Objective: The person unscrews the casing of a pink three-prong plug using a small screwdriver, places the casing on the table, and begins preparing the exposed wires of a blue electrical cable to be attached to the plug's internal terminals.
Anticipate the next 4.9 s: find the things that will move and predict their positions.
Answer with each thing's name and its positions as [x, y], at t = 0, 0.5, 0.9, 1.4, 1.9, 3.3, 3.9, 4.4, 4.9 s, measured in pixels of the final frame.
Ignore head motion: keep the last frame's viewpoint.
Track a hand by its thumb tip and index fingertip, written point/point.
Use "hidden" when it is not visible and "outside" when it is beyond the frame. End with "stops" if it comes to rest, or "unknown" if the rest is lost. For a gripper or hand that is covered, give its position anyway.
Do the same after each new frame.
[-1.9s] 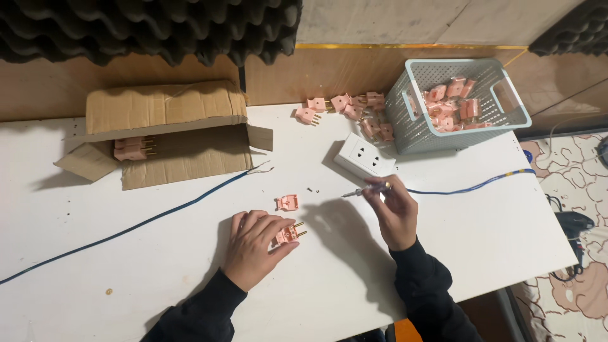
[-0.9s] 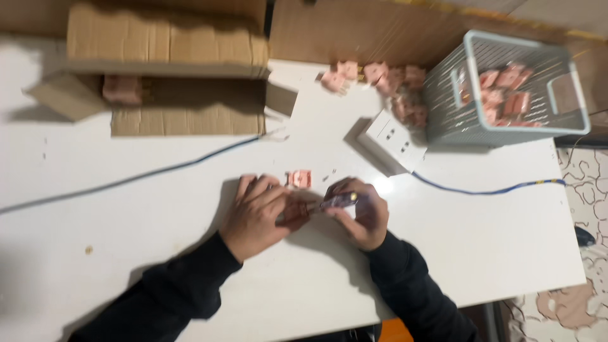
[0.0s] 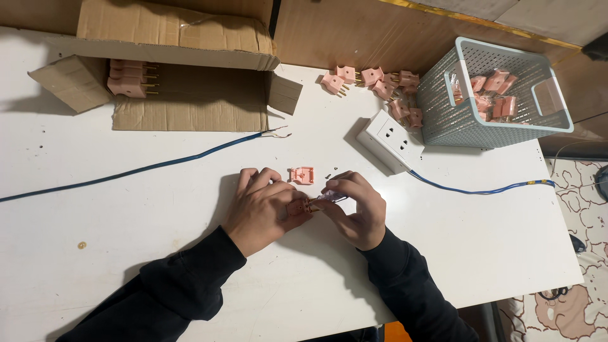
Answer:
clear-handled tester screwdriver: [328, 199] [326, 197] [330, 197] [332, 203] [332, 200] [353, 185] [351, 180] [338, 185] [336, 187]
left hand: [312, 216]/[302, 200] [312, 215]/[305, 201] [310, 214]/[305, 200] [308, 216]/[307, 200] [309, 216]/[305, 201] [308, 207]/[301, 186] [309, 218]/[301, 191] [317, 218]/[304, 198] [315, 217]/[304, 199]
right hand: [320, 201]/[329, 186] [318, 200]/[317, 184] [337, 198]/[329, 176] [340, 206]/[331, 187] [335, 207]/[329, 184] [366, 188]/[379, 160] [352, 183]/[367, 157] [338, 190]/[350, 167] [338, 190]/[345, 170]

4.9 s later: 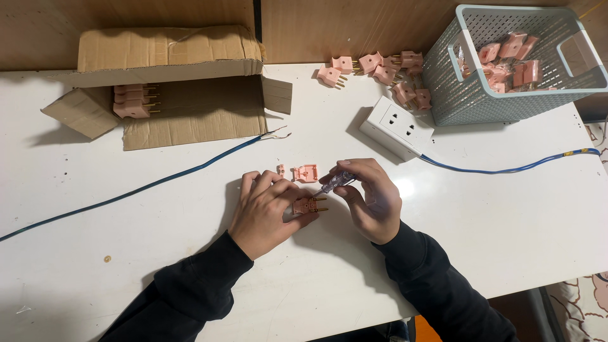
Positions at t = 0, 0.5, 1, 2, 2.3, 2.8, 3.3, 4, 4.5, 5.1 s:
clear-handled tester screwdriver: [334, 182] [333, 186] [332, 189] [332, 191] [331, 190] [332, 190] [336, 187] [338, 186] [339, 186] [337, 194]
right hand: [338, 185]/[341, 164] [338, 189]/[340, 168] [334, 192]/[334, 169] [338, 193]/[336, 174] [339, 189]/[335, 172] [339, 190]/[338, 168] [342, 188]/[338, 162] [345, 187]/[336, 164] [342, 188]/[345, 160] [333, 198]/[339, 183]

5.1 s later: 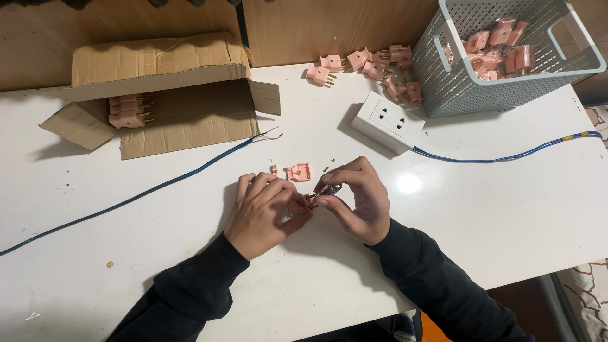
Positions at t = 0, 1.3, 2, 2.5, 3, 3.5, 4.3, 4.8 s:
right hand: [322, 195]/[327, 180] [316, 198]/[319, 178] [325, 197]/[314, 179] stops

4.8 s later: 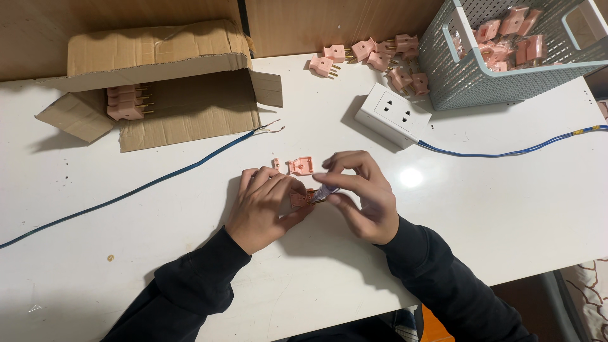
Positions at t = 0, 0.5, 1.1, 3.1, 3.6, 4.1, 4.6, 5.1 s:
clear-handled tester screwdriver: [324, 193] [318, 194] [319, 184] [361, 150] [352, 149] stops
right hand: [331, 193]/[319, 175] [338, 191]/[318, 178] [348, 175]/[337, 152] [369, 153]/[371, 142] [341, 162]/[337, 155] [322, 187]/[318, 182] [313, 196]/[315, 188] [319, 186]/[316, 180]

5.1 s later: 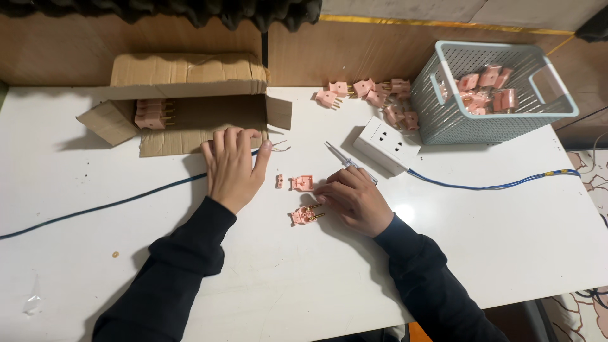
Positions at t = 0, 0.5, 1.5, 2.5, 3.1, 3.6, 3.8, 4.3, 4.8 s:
blue cable with stripped wire ends: [139, 196] [138, 211] [148, 207] [151, 206] stops
left hand: [270, 148]/[257, 141] [275, 171]/[271, 176] [290, 192]/[291, 191] [300, 204]/[301, 204] [300, 207]/[300, 207] [299, 212]/[297, 212] stops
right hand: [318, 199]/[316, 194] [310, 177]/[310, 165] [313, 187]/[312, 185] [307, 201]/[310, 202] [313, 200]/[315, 196] [309, 206]/[309, 198] stops

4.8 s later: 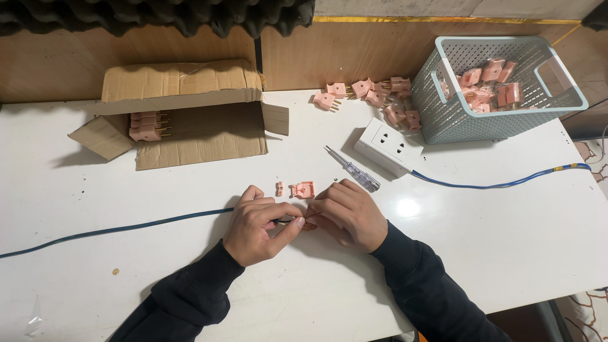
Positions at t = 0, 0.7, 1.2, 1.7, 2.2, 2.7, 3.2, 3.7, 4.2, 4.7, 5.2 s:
brass plug pin: hidden hidden hidden hidden hidden [317, 211] [307, 210] [304, 206] [315, 197] stops
left hand: [299, 221]/[299, 223] [297, 221]/[298, 221] [299, 222]/[300, 221] [304, 225]/[292, 221] [304, 231]/[285, 223] [300, 228]/[287, 222] [302, 220]/[286, 221] [299, 212]/[289, 215] [287, 203]/[283, 214] [290, 205]/[283, 218] [293, 209]/[285, 222]
right hand: [309, 217]/[310, 211] [316, 211]/[315, 207] [315, 213]/[316, 208] [315, 213]/[316, 207] [316, 214]/[316, 209] [317, 215]/[316, 210] [312, 212]/[309, 210] [311, 210]/[307, 205] [316, 200]/[313, 193] stops

